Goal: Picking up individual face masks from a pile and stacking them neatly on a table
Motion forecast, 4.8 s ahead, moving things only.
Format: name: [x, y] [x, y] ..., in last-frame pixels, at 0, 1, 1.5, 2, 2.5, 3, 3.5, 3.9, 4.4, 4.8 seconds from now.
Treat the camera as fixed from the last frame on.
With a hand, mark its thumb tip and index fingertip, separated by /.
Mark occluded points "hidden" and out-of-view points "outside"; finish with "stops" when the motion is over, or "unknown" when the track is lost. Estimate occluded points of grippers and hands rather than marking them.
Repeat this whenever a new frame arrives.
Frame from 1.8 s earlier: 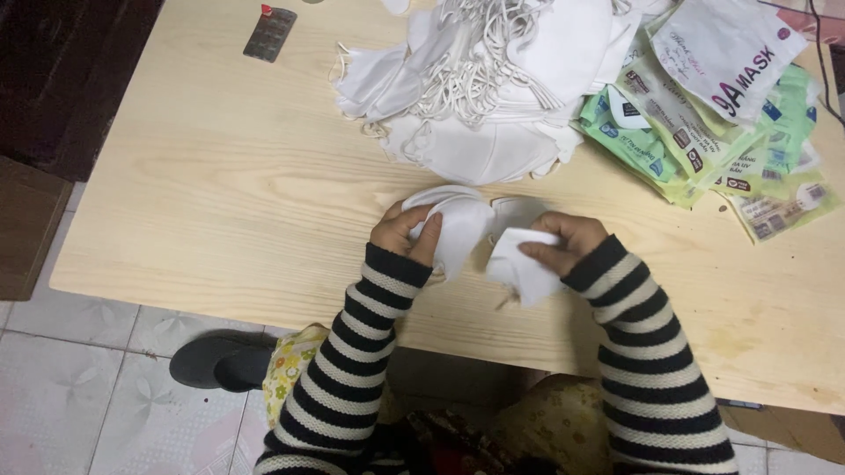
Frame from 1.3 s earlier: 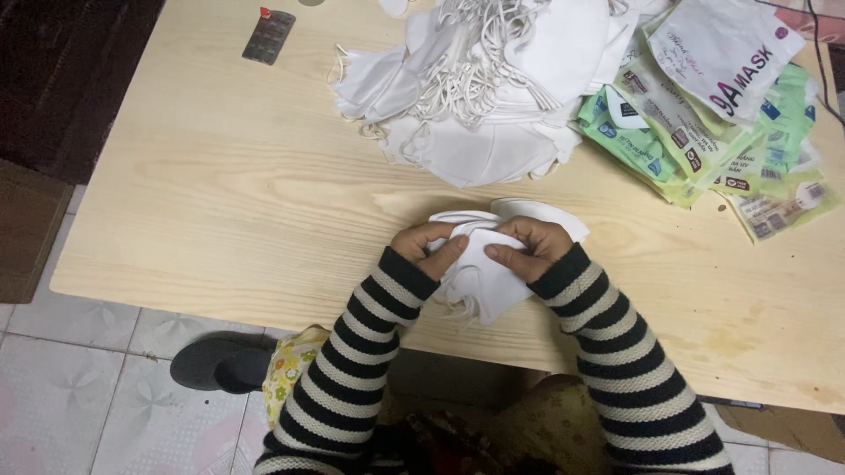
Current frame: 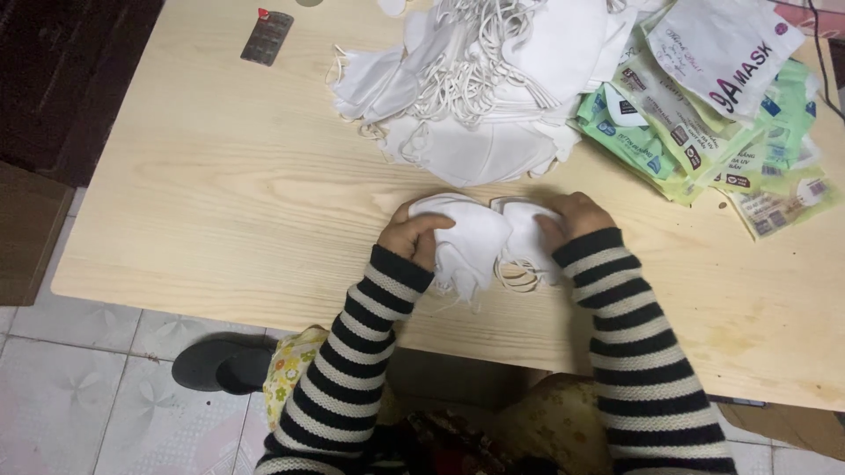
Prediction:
white face mask: [528, 237] [486, 264] [469, 252] [463, 247] [458, 240] hidden hidden hidden hidden hidden
white face mask: hidden hidden [518, 226] [523, 238] [539, 231] [493, 267] [485, 261] [477, 253] [474, 251] [472, 246]
white face mask: hidden hidden hidden hidden hidden hidden hidden [522, 225] [528, 238] [560, 231]
left hand: [425, 226]/[447, 223] [459, 234]/[456, 226] [439, 225]/[442, 223] [435, 227]/[437, 223] [428, 221]/[431, 219] [455, 233]/[454, 229] [458, 234]/[454, 228] [453, 232]/[447, 225] [448, 230]/[444, 224] [438, 224]/[437, 219]
right hand: [540, 216]/[546, 201] [498, 221]/[499, 214] [512, 244]/[523, 192] [526, 222]/[533, 210] [568, 198]/[572, 192] [508, 235]/[508, 225] [514, 215]/[511, 210] [522, 235]/[536, 192] [540, 214]/[550, 202] [592, 190]/[594, 185]

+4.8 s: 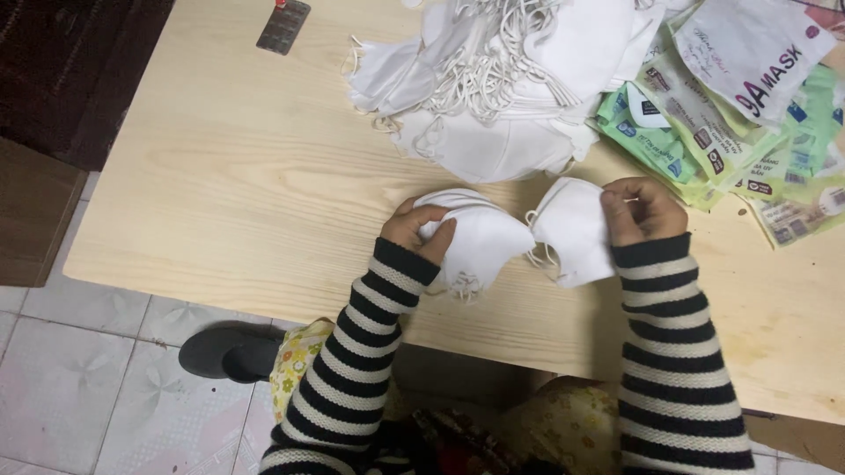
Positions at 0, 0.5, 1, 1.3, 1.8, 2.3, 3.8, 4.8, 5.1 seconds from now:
stack of white face masks: [478, 237] [466, 232] [481, 247] [489, 256] [483, 260] [483, 260] [462, 225] [460, 212] [462, 220]
white face mask: [574, 232] [578, 251] [512, 272] [506, 272] [488, 267] [486, 266] hidden hidden hidden
left hand: [451, 221]/[450, 216] [443, 218]/[444, 211] [474, 232]/[469, 225] [475, 234]/[472, 227] [471, 235]/[469, 230] [474, 238]/[470, 233] [424, 200]/[421, 189] [423, 206]/[430, 193] [432, 212]/[442, 201]
right hand: [610, 192]/[612, 187] [599, 200]/[605, 193] [526, 225]/[526, 219] [512, 228]/[516, 216] [495, 240]/[493, 224] [494, 240]/[490, 233] [527, 210]/[525, 203] [511, 245]/[515, 238] [527, 231]/[554, 183]

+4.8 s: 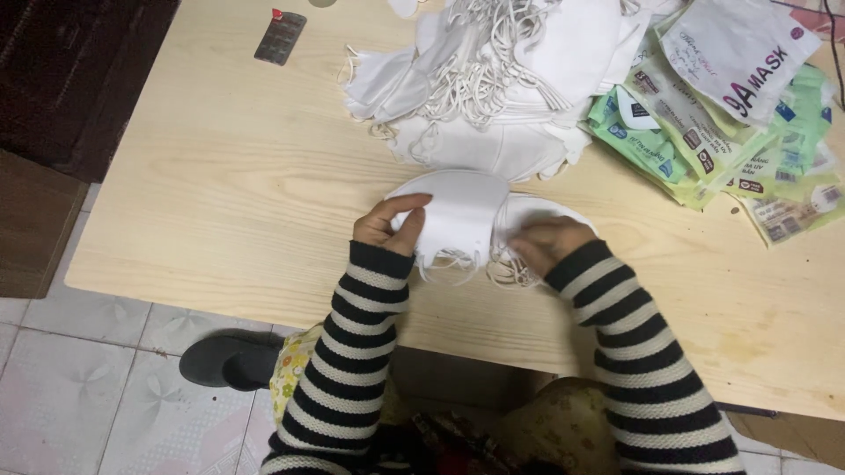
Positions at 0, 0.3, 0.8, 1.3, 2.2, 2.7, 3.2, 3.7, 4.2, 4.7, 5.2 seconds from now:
stack of white face masks: [456, 215] [458, 223] [454, 217] [468, 235] [467, 235] [457, 227] [461, 234] [470, 240] [470, 240] [464, 232] [449, 219]
white face mask: hidden [532, 229] [530, 233] [497, 260] [477, 241] [465, 233] hidden hidden hidden hidden hidden
white face mask: hidden hidden hidden hidden [530, 222] [527, 234] [503, 264] [493, 266] [480, 248] [471, 238] [454, 223]
left hand: [420, 210]/[426, 197] [429, 216]/[438, 205] [431, 215]/[437, 204] [473, 244]/[465, 224] [453, 225]/[446, 219] [438, 217]/[434, 212] [451, 228]/[453, 222] [460, 231]/[466, 228] [451, 225]/[452, 218] [442, 217]/[442, 214] [429, 212]/[430, 206]
right hand: [508, 247]/[512, 240] [524, 233]/[549, 185] [550, 215]/[553, 202] [509, 242]/[511, 231] [525, 237]/[546, 192] [537, 219]/[545, 205] [516, 233]/[519, 223] [500, 238]/[504, 230] [522, 212]/[526, 209] [520, 236]/[538, 197] [549, 216]/[550, 204]

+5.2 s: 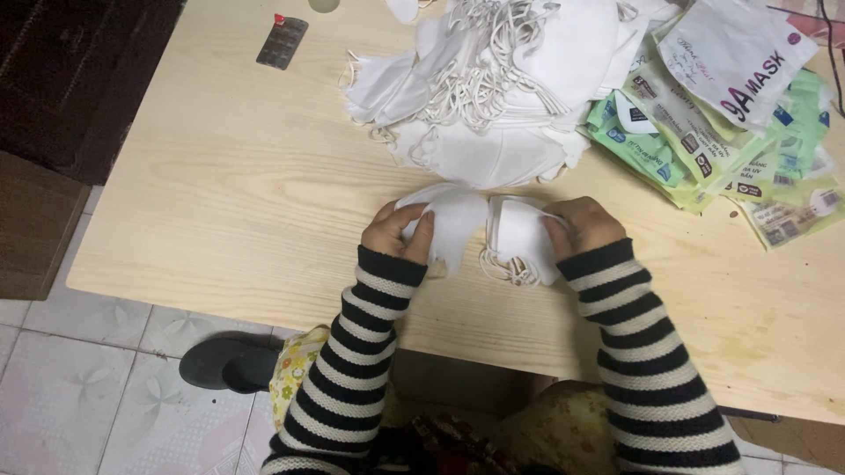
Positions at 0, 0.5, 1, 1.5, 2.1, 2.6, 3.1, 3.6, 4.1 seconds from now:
stack of white face masks: [449, 222] [461, 238] [473, 245] [460, 232] [462, 233] [454, 227] [468, 241] stops
white face mask: [526, 235] [503, 265] [489, 261] [467, 237] [462, 235] [455, 231] hidden hidden hidden
white face mask: hidden hidden hidden [524, 225] [527, 233] [524, 242] [490, 270] [472, 246] [469, 247]
left hand: [430, 214]/[431, 208] [453, 231]/[451, 225] [457, 231]/[456, 223] [440, 217]/[438, 214] [414, 208]/[435, 194] [429, 223]/[444, 210] [470, 242]/[464, 229] [443, 225]/[443, 223] [440, 226]/[440, 224]
right hand: [548, 219]/[549, 207] [515, 233]/[519, 226] [510, 227]/[513, 222] [523, 235]/[538, 199] [549, 212]/[554, 203] [548, 210]/[551, 205] [504, 239]/[503, 232] [518, 240]/[532, 200] [526, 229]/[544, 203]

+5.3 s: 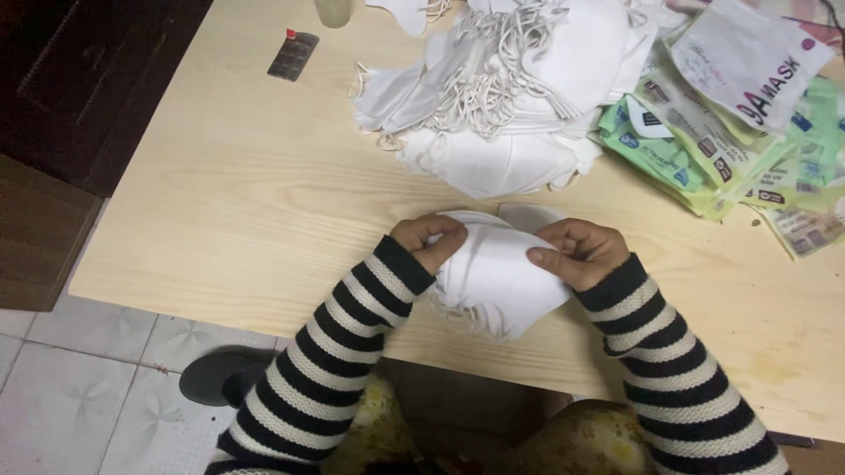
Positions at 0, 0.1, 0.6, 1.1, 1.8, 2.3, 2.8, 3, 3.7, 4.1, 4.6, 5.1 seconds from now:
stack of white face masks: [469, 264] [465, 265] [481, 266] [463, 256] [478, 246] [481, 245] [477, 242] [476, 245] [500, 272] [488, 253] stops
white face mask: [512, 277] [506, 280] [488, 275] [465, 258] [478, 246] [481, 245] [477, 242] [476, 245] hidden hidden hidden hidden
white face mask: hidden hidden [526, 228] [526, 228] [537, 235] [565, 237] [580, 259] [547, 277] [505, 277] [490, 253] stops
left hand: [467, 230]/[468, 231] [463, 232]/[466, 233] [456, 244]/[452, 238] [430, 222]/[423, 219] [441, 202]/[443, 197] [451, 213]/[459, 203] [440, 216]/[453, 207] [450, 212]/[464, 196] [486, 241]/[494, 231] [454, 218]/[458, 210] stops
right hand: [532, 255]/[536, 241] [523, 256]/[527, 244] [541, 228]/[543, 224] [534, 249]/[553, 207] [539, 244]/[548, 205] [586, 216]/[593, 207] [608, 225]/[610, 225] [569, 237]/[568, 239] [518, 247]/[523, 244] [542, 255]/[563, 207] [541, 255]/[569, 202] [547, 251]/[557, 219]

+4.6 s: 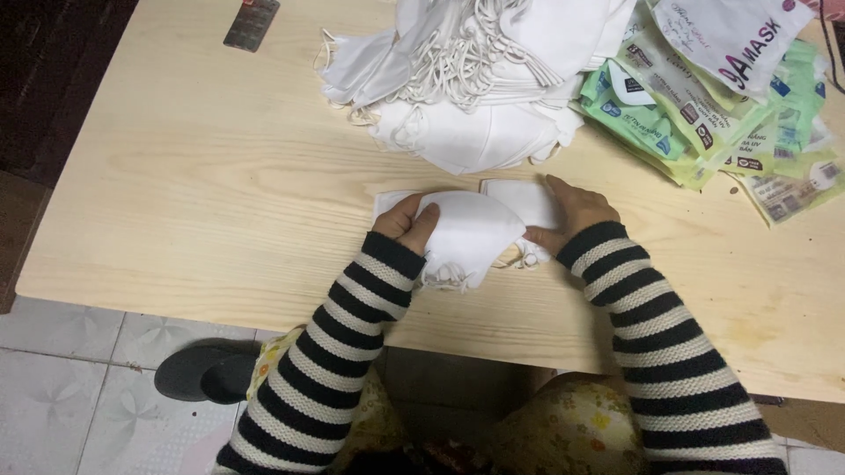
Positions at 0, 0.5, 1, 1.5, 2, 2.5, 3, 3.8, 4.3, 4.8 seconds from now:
white face mask: [523, 206] [523, 206] [523, 206] [523, 206] [531, 217] [534, 225] [481, 244] [478, 241] [472, 239] hidden
white face mask: hidden hidden hidden hidden hidden hidden [508, 192] [520, 202] [571, 177] [507, 252]
left hand: [431, 198]/[441, 191] [432, 197]/[441, 192] [432, 198]/[440, 192] [440, 190]/[435, 193] [436, 197]/[437, 191] [436, 197]/[447, 191] [450, 206]/[452, 199] [436, 186]/[440, 189] [435, 209]/[446, 193] [437, 185]/[443, 188]
right hand: [524, 234]/[550, 179] [530, 230]/[539, 197] [558, 213]/[560, 210] [531, 224]/[547, 179] [554, 199]/[562, 188] [564, 185]/[571, 176] [510, 213]/[516, 210] [532, 222]/[540, 182] [608, 174]/[620, 171] [534, 217]/[535, 205]

